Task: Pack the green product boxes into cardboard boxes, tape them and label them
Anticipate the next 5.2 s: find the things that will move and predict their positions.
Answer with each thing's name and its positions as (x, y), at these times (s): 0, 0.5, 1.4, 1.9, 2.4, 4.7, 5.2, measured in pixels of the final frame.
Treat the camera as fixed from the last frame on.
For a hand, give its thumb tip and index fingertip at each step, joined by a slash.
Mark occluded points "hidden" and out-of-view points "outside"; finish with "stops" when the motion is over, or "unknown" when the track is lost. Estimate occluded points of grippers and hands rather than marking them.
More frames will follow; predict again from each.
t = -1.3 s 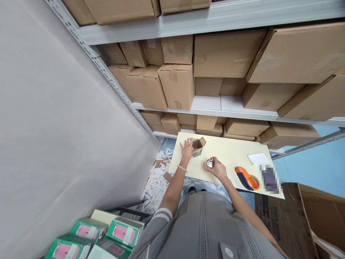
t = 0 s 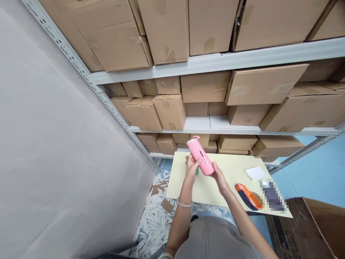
pink bottle with silver lid: (201, 157) (201, 162) (205, 166) (197, 167) (199, 165) (202, 166) (199, 152)
left hand: (203, 158)/(198, 151) (195, 161)/(199, 156) (196, 159)/(211, 160) (189, 164)/(201, 158) unknown
right hand: (216, 161)/(205, 160) (210, 171)/(203, 168) (203, 175)/(214, 161) (208, 172)/(195, 180) (202, 178)/(206, 166) (202, 173)/(203, 154) (199, 151)/(201, 138)

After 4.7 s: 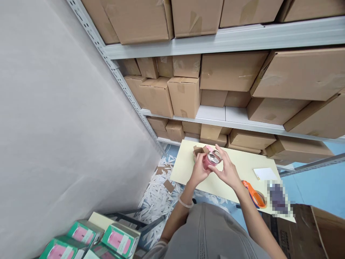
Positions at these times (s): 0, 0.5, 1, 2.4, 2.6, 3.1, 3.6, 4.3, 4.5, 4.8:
pink bottle with silver lid: (211, 159) (210, 144) (199, 149) (198, 155) (198, 155) (201, 158) (203, 158) stops
green product box: (198, 153) (199, 157) (199, 156) (198, 159) (198, 159) (201, 162) (202, 162) (204, 160) stops
left hand: (216, 167)/(209, 155) (203, 155)/(198, 145) (203, 162)/(194, 145) (200, 163)/(198, 149) (199, 164)/(198, 152) (199, 164)/(198, 154) (199, 163)/(200, 157) (202, 165)/(202, 161) (201, 167)/(197, 155) (201, 165)/(201, 153)
right hand: (210, 166)/(215, 147) (211, 143)/(215, 131) (199, 147)/(201, 138) (200, 158)/(199, 152) (199, 159)/(199, 153) (200, 160)/(199, 154) (202, 160)/(202, 156) (205, 159)/(202, 155) (210, 158)/(206, 150) (210, 166)/(211, 153)

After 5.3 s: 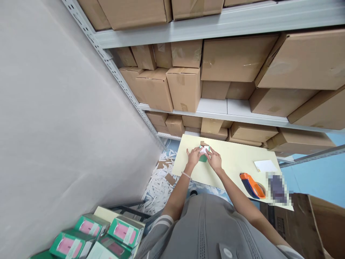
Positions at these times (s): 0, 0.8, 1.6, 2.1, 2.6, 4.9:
green product box: (204, 154) (204, 155) (205, 154) (200, 153) (195, 158) (190, 145)
left hand: (202, 153)/(204, 149) (202, 151)/(205, 146) (202, 156)/(205, 148) (200, 154)/(194, 145) (184, 156)/(186, 153) (187, 140)/(185, 138)
right hand: (206, 154)/(206, 150) (206, 153)/(205, 151) (209, 153)/(212, 148) (200, 156)/(198, 151) (203, 165)/(203, 164) unknown

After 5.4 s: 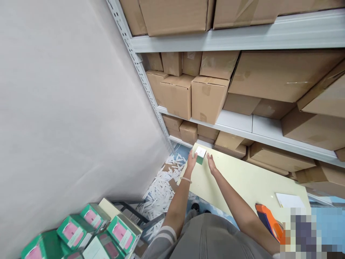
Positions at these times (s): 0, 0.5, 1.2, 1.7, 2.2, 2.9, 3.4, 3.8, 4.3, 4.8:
left hand: (197, 152)/(193, 149) (172, 165)/(169, 159) outside unknown
right hand: (208, 152)/(211, 153) (226, 169)/(228, 162) (188, 187)/(186, 171) outside outside unknown

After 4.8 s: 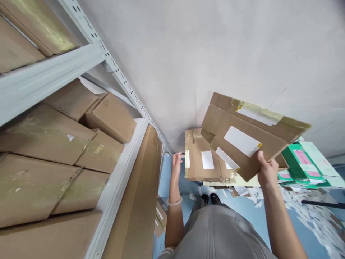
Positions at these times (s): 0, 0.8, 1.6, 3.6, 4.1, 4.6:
cardboard shipping box with white labels: (248, 135) (251, 177) outside hidden hidden hidden
left hand: (179, 154)/(181, 154) (208, 152)/(208, 150) outside outside outside unknown
right hand: (258, 153)/(257, 150) (298, 194)/(289, 188) unknown

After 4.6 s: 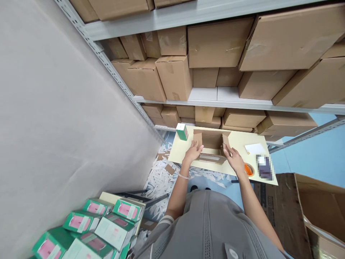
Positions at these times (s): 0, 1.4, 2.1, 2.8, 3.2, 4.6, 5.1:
orange and blue tape dispenser: (247, 169) (247, 169) (247, 169) (247, 169) (247, 169) hidden (225, 145)
left hand: (204, 147)/(198, 142) (196, 146)/(195, 140) (194, 144)/(197, 130) (208, 150)/(208, 140) (210, 153)/(212, 145) (215, 147)/(217, 143) (213, 139)/(215, 139)
right hand: (225, 150)/(226, 146) (228, 146)/(227, 140) (227, 146)/(227, 130) (221, 150)/(223, 140) (222, 151)/(224, 141) unknown

